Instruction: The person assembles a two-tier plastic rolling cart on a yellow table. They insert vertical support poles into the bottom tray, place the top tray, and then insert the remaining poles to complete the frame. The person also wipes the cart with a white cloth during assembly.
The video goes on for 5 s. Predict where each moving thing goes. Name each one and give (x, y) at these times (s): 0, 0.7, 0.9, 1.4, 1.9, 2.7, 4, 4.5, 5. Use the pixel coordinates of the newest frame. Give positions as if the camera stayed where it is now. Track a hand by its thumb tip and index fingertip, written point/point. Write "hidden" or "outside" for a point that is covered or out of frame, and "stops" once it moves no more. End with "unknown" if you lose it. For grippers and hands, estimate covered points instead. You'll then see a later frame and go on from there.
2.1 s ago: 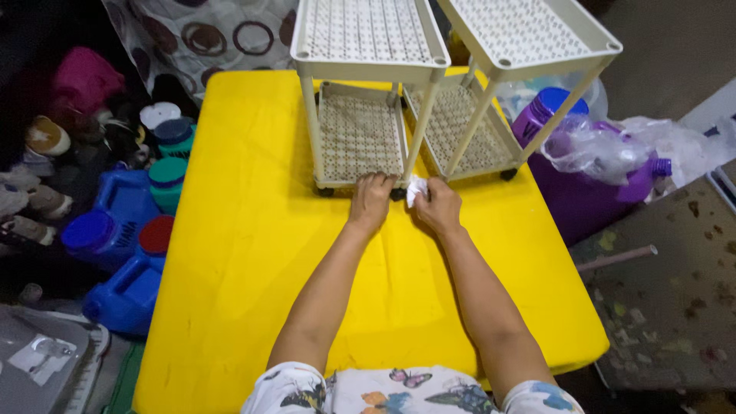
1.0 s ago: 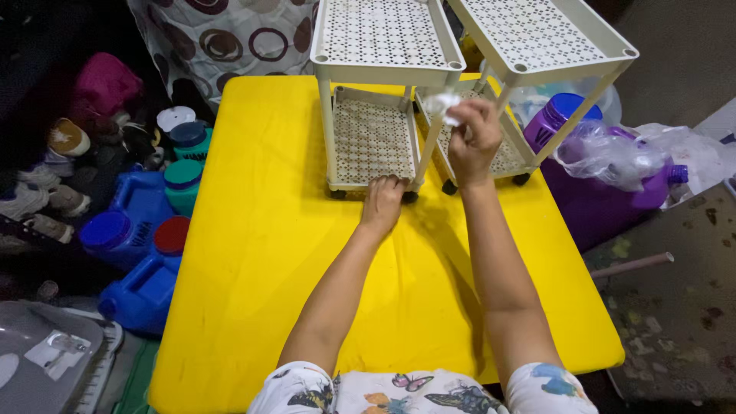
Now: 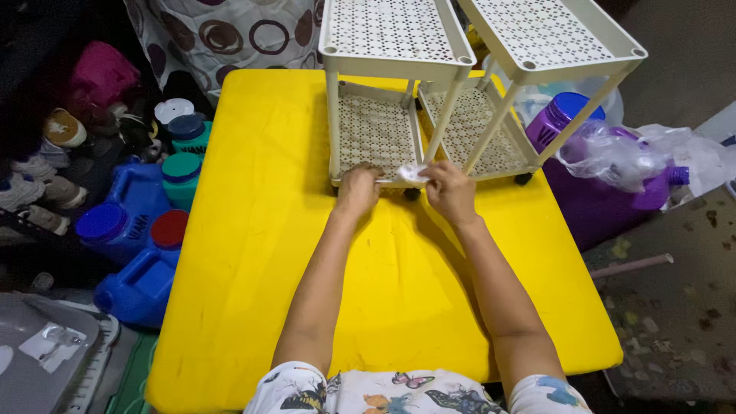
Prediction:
crumpled white cloth: (411, 174) (434, 123) (423, 148) (412, 179) (451, 101) (412, 179) (414, 161) (405, 178) (336, 98)
right hand: (431, 181)/(422, 174) (452, 136)/(440, 125) (443, 158)/(427, 145) (430, 190)/(416, 178) (467, 116)/(453, 104) (428, 186)/(416, 178) (434, 168)/(417, 160) (422, 184)/(411, 177) (360, 100)/(344, 93)

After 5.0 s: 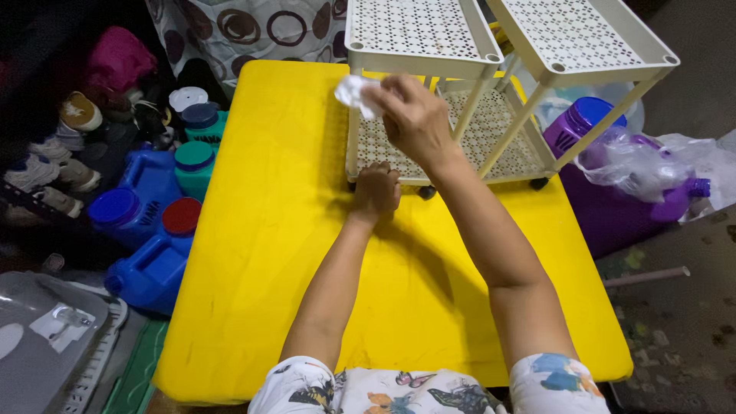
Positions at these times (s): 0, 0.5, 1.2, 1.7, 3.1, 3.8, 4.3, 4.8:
crumpled white cloth: (358, 94) (342, 154) (374, 99) (350, 120) (358, 88) (355, 162) (356, 184) (371, 135)
left hand: (398, 186)/(395, 179) (398, 179)/(400, 157) (390, 157)/(387, 155) (350, 134)/(353, 121) (357, 133)/(355, 123) (343, 130)/(352, 126) (353, 131)/(352, 125) (352, 130)/(352, 125)
right hand: (382, 97)/(366, 89) (367, 158)/(351, 150) (402, 112)/(385, 95) (377, 119)/(359, 113) (384, 94)/(366, 77) (369, 164)/(354, 155) (368, 183)/(357, 177) (396, 144)/(378, 129)

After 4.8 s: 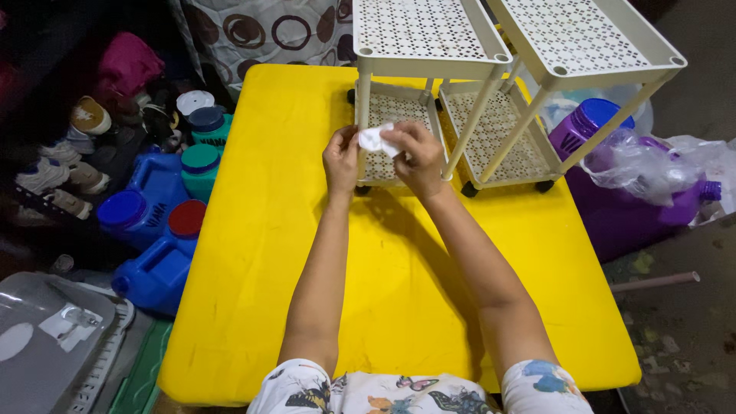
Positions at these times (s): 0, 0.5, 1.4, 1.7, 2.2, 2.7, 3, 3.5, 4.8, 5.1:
crumpled white cloth: (377, 139) (358, 117) (362, 189) (367, 190) (389, 192) (405, 167) (405, 170) (403, 200) (410, 203) (407, 194)
left hand: (358, 134)/(358, 129) (359, 136)/(360, 130) (366, 140)/(359, 132) (367, 140)/(359, 133) (367, 141)/(360, 134) (367, 142)/(361, 137) (367, 142)/(361, 136) (369, 143)/(362, 136) (367, 162)/(368, 152) (368, 160)/(368, 153)
right hand: (402, 148)/(384, 133) (385, 118)/(364, 105) (375, 189)/(363, 184) (381, 191)/(371, 186) (405, 187)/(392, 183) (428, 170)/(414, 162) (427, 173)/(416, 163) (419, 197)/(413, 188) (429, 194)/(424, 191) (429, 186)/(420, 183)

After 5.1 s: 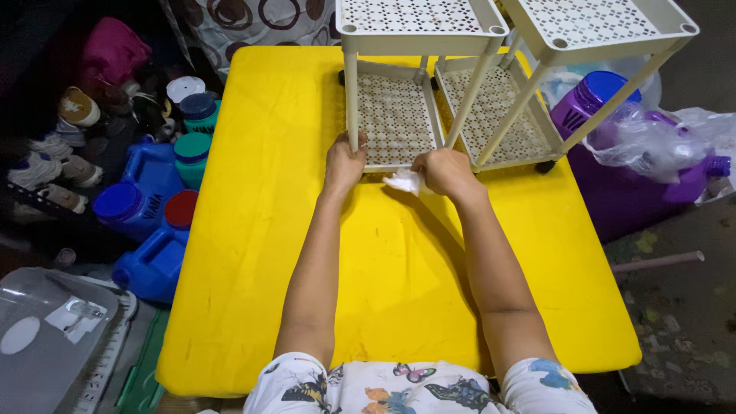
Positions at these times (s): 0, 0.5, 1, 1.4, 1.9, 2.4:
crumpled white cloth: (404, 181) (401, 174) (399, 174) (413, 158) (439, 163) (434, 160)
left hand: (362, 146)/(362, 139) (363, 132)/(357, 122) (344, 55)/(361, 55) (342, 55)/(357, 57) (338, 55)/(352, 57) (336, 53)/(353, 57)
right hand: (426, 171)/(417, 169) (420, 165)/(410, 158) (418, 168)/(409, 163) (427, 137)/(423, 128) (452, 117)/(464, 107) (450, 118)/(459, 109)

